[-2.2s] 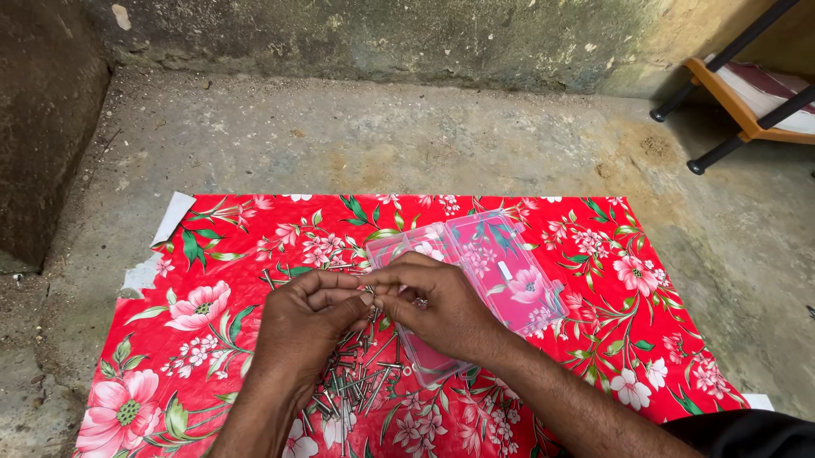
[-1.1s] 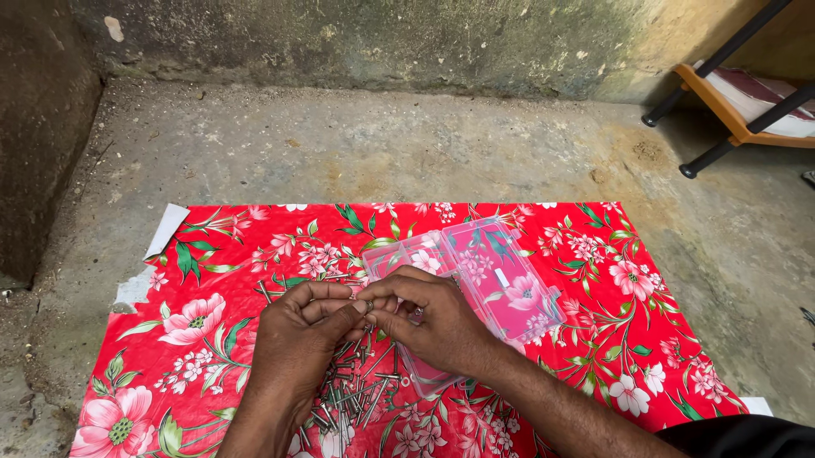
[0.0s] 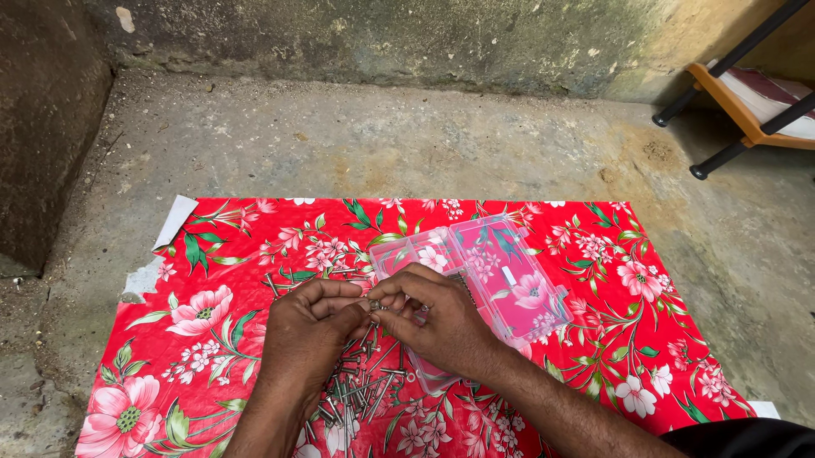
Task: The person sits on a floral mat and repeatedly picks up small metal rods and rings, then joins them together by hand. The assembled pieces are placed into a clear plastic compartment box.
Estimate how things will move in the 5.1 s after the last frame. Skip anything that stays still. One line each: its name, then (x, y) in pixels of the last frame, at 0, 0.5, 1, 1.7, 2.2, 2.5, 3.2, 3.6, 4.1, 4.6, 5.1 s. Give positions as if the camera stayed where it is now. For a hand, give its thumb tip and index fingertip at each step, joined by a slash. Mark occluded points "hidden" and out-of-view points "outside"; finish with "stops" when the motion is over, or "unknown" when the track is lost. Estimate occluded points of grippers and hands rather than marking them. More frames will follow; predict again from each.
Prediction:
left hand: (363, 306)/(360, 293) (363, 307)/(361, 296) (350, 307)/(357, 302) (345, 307)/(352, 304) (344, 309)/(352, 306) (344, 308)/(352, 305) (340, 304)/(347, 303) (313, 284)/(311, 291) (218, 282)/(222, 251) (232, 282)/(241, 257) (255, 265)/(249, 268)
right hand: (377, 317)/(374, 298) (374, 325)/(372, 301) (438, 285)/(432, 271) (426, 323)/(419, 316) (426, 305)/(422, 296) (412, 330)/(425, 320) (429, 297)/(437, 288) (435, 271)/(435, 265) (417, 299)/(389, 287) (353, 411)/(325, 395) (379, 324)/(377, 311)

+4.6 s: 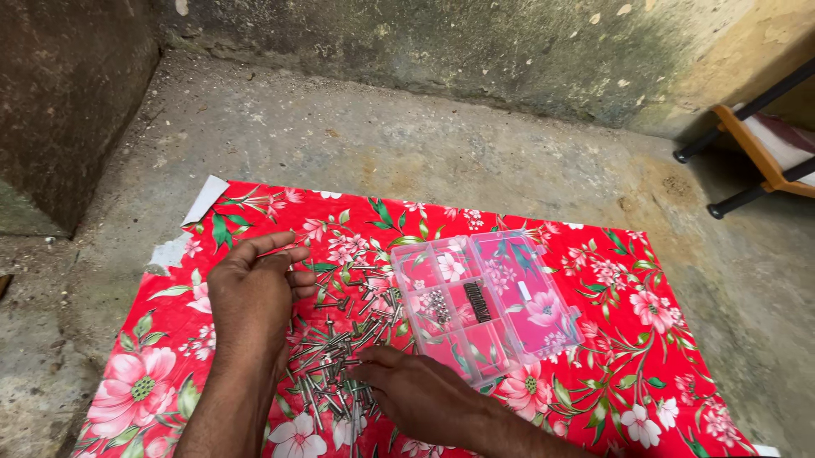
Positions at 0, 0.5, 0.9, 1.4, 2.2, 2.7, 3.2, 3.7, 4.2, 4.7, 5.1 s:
left hand: (283, 257)/(292, 236) (305, 245)/(297, 247) (303, 240)/(314, 263) (317, 243)/(327, 266) (337, 257)/(343, 280) (349, 265)/(356, 278) (400, 312)/(402, 273) (396, 300)/(397, 269) (406, 294)/(397, 279) (411, 314)/(408, 275) (407, 308)/(403, 281)
right hand: (376, 393)/(351, 376) (406, 316)/(405, 304) (403, 346)/(384, 332) (395, 354)/(380, 338) (387, 372)/(368, 349) (394, 346)/(380, 316) (414, 293)/(404, 297) (406, 295)/(402, 286) (408, 294)/(400, 278) (420, 292)/(405, 299) (422, 291)/(405, 299)

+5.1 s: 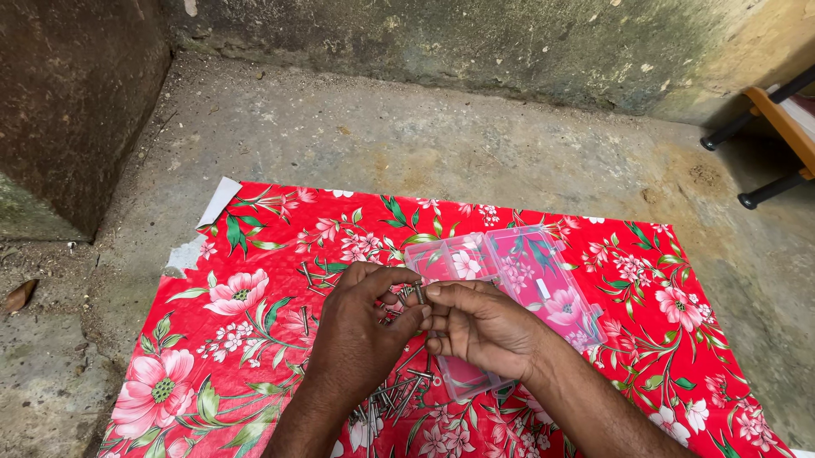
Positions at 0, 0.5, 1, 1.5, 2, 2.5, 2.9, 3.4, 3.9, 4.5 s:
left hand: (420, 309)/(415, 281) (416, 310)/(413, 278) (417, 312)/(415, 282) (410, 309)/(410, 274) (411, 294)/(404, 288) (417, 295)/(407, 281) (418, 302)/(413, 275) (412, 300)/(415, 283) stops
right hand: (435, 291)/(417, 300) (432, 293)/(413, 298) (429, 292)/(416, 299) (424, 298)/(419, 299) (416, 296)/(420, 283) (424, 290)/(417, 279) (433, 286)/(414, 295) (421, 295)/(421, 290) (420, 296)/(411, 285) (419, 297)/(423, 288)

